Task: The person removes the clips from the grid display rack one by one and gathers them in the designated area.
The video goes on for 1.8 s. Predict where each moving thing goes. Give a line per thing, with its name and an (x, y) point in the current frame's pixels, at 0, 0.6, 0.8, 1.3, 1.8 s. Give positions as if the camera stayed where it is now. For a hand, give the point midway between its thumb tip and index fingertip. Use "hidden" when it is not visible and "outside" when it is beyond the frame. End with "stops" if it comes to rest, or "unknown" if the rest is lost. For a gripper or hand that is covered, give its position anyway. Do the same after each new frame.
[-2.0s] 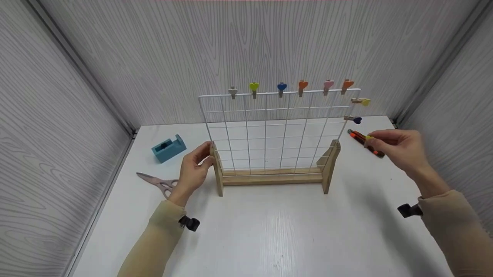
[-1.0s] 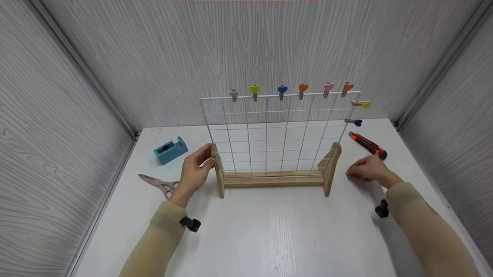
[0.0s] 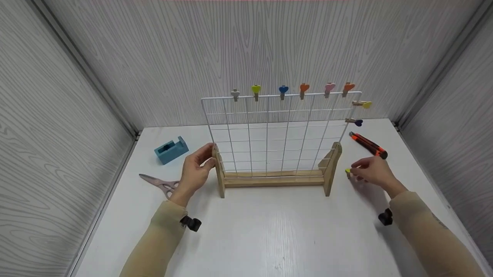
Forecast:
right hand: (346, 166) (336, 166) (327, 166) (304, 152) (278, 124)

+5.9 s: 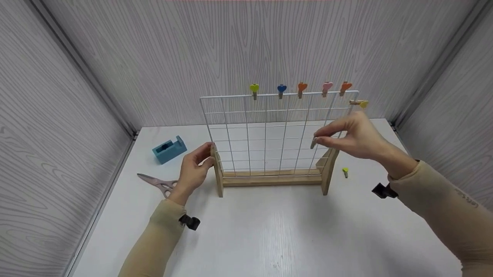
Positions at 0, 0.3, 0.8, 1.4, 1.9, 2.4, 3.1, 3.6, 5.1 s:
gray heart clip: (313, 142) (329, 151) (351, 162) (356, 173) stops
right hand: (313, 136) (329, 145) (350, 155) (351, 166) (350, 165) (350, 165) (349, 157) (329, 159) (265, 78)

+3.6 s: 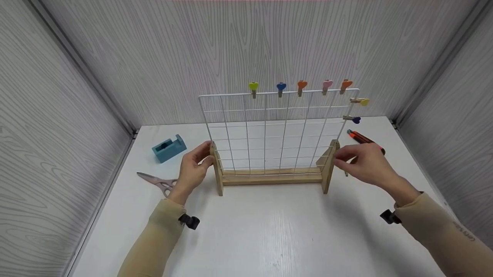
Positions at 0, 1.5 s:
right hand: (330, 157) (264, 76)

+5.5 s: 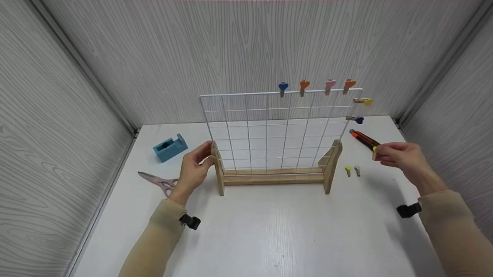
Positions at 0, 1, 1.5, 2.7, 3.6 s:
lime green heart clip: (374, 152) (367, 172) stops
right hand: (371, 145) (364, 164) (367, 164) (344, 152) (319, 141)

